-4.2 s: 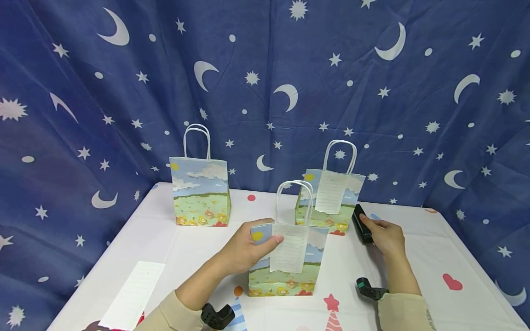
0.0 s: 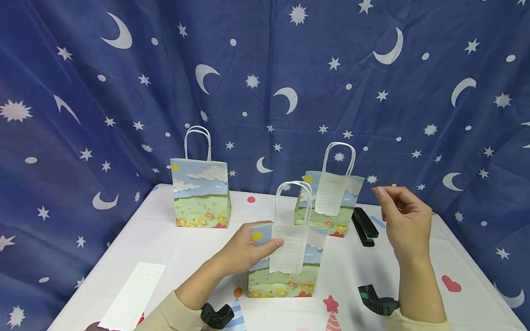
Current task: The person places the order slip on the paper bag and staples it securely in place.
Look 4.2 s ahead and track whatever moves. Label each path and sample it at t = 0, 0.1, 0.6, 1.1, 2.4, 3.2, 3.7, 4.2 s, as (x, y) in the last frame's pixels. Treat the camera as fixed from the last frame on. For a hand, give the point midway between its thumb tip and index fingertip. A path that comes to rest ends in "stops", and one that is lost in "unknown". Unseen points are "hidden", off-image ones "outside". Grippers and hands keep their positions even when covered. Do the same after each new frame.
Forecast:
meadow-print paper bag with stapled slip: (285, 261) (285, 261) (285, 261) (285, 261) (285, 261) (284, 261) (284, 256) (277, 227)
left hand: (281, 241) (280, 241) (279, 242) (282, 239) (281, 247) (263, 278) (252, 270) (253, 232)
right hand: (377, 190) (369, 193) (335, 212) (318, 228) (317, 244) (301, 263) (299, 260) (294, 235)

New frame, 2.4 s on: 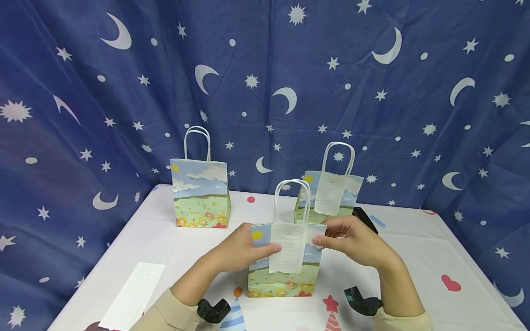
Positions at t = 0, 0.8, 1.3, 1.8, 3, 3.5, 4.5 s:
meadow-print paper bag with stapled slip: (285, 260) (284, 260) (283, 256) (276, 227) (264, 200) (261, 204) (264, 199)
left hand: (280, 247) (263, 277) (251, 270) (253, 232) (241, 206) (237, 208) (245, 210)
right hand: (317, 243) (301, 263) (298, 260) (294, 235) (290, 214) (286, 220) (283, 223)

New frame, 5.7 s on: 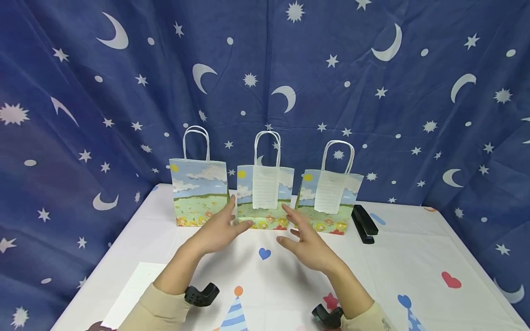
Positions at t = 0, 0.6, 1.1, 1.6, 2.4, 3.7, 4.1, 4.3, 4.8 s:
meadow-print paper bag: (200, 193) (200, 193) (200, 193) (200, 193) (201, 196) (215, 215) (233, 223) (241, 226) (262, 236)
left hand: (243, 206) (229, 208) (204, 208) (179, 205) (179, 207) (185, 229) (201, 235) (211, 238) (230, 247)
right hand: (278, 220) (265, 223) (251, 219) (230, 215) (222, 216) (249, 232) (267, 230) (277, 221) (299, 213)

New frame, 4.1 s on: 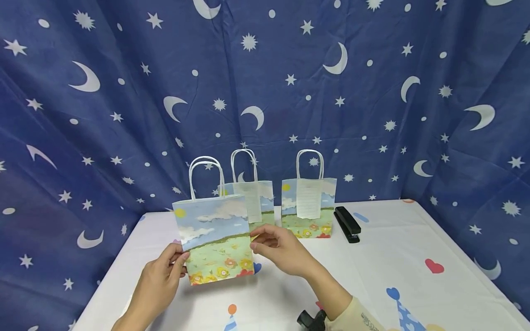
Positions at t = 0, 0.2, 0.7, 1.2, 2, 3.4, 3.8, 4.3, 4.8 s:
meadow-print paper bag: (216, 240) (224, 241) (246, 248) (258, 259) (264, 258) stops
left hand: (186, 255) (196, 258) (216, 264) (229, 273) (231, 243) (237, 236) (235, 244) (230, 248) (233, 251)
right hand: (249, 242) (257, 232) (277, 221) (286, 235) (293, 235) (286, 232) (291, 240) (292, 243) (286, 252)

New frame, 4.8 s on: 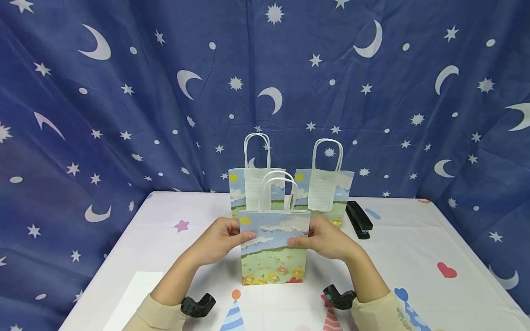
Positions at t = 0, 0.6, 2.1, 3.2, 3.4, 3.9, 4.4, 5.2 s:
white order slip: (134, 299) (134, 299) (134, 299) (139, 305) (140, 303) (145, 299) (158, 289) (197, 273)
left hand: (243, 241) (242, 251) (159, 280) (147, 283) (145, 278) (151, 272) (160, 255) (188, 244)

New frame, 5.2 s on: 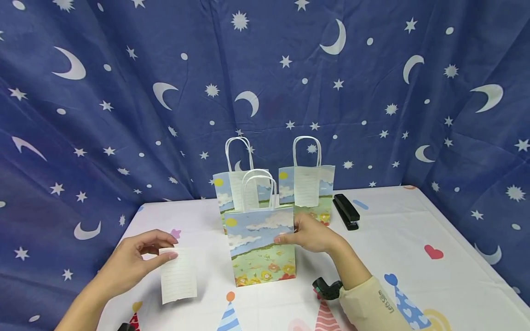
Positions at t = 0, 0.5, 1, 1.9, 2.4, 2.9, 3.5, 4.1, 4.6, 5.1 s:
white order slip: (178, 275) (211, 268) (233, 249) (251, 241) (257, 236) (259, 235) (258, 237) (256, 236) stops
left hand: (175, 250) (204, 246) (224, 232) (246, 217) (251, 218) (249, 221) (249, 225) (245, 227) stops
right hand: (275, 240) (276, 242) (275, 241) (275, 242) (271, 239) (269, 238) (269, 237) (280, 235) (346, 198) (347, 210)

